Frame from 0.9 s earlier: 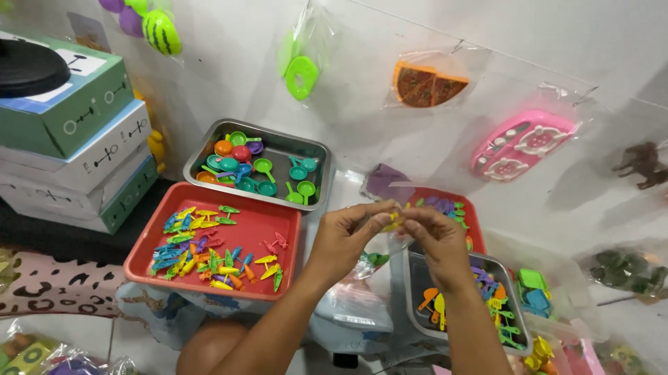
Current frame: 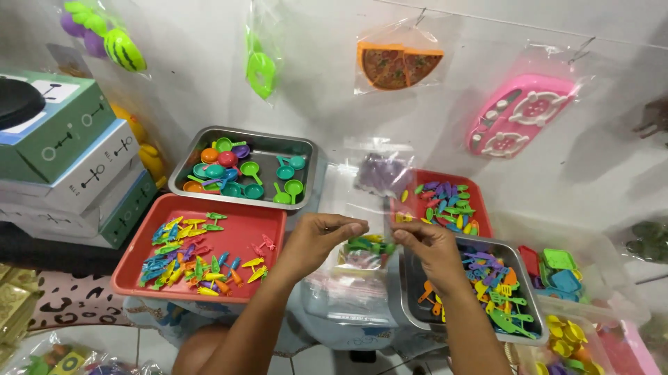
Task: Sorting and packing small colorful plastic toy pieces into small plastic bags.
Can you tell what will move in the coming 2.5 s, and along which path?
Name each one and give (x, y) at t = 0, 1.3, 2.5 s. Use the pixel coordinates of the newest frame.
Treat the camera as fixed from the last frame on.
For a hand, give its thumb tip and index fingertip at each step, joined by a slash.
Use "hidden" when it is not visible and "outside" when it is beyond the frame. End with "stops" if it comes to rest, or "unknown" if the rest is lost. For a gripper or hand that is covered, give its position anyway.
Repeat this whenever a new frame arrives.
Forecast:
clear plastic bag of colorful toy pieces: (369, 229) (384, 232) (396, 221)
left hand: (361, 227)/(367, 220) (370, 247)/(337, 179) (384, 244)/(379, 237)
right hand: (396, 231)/(391, 225) (414, 224)/(413, 220) (400, 226)/(400, 214)

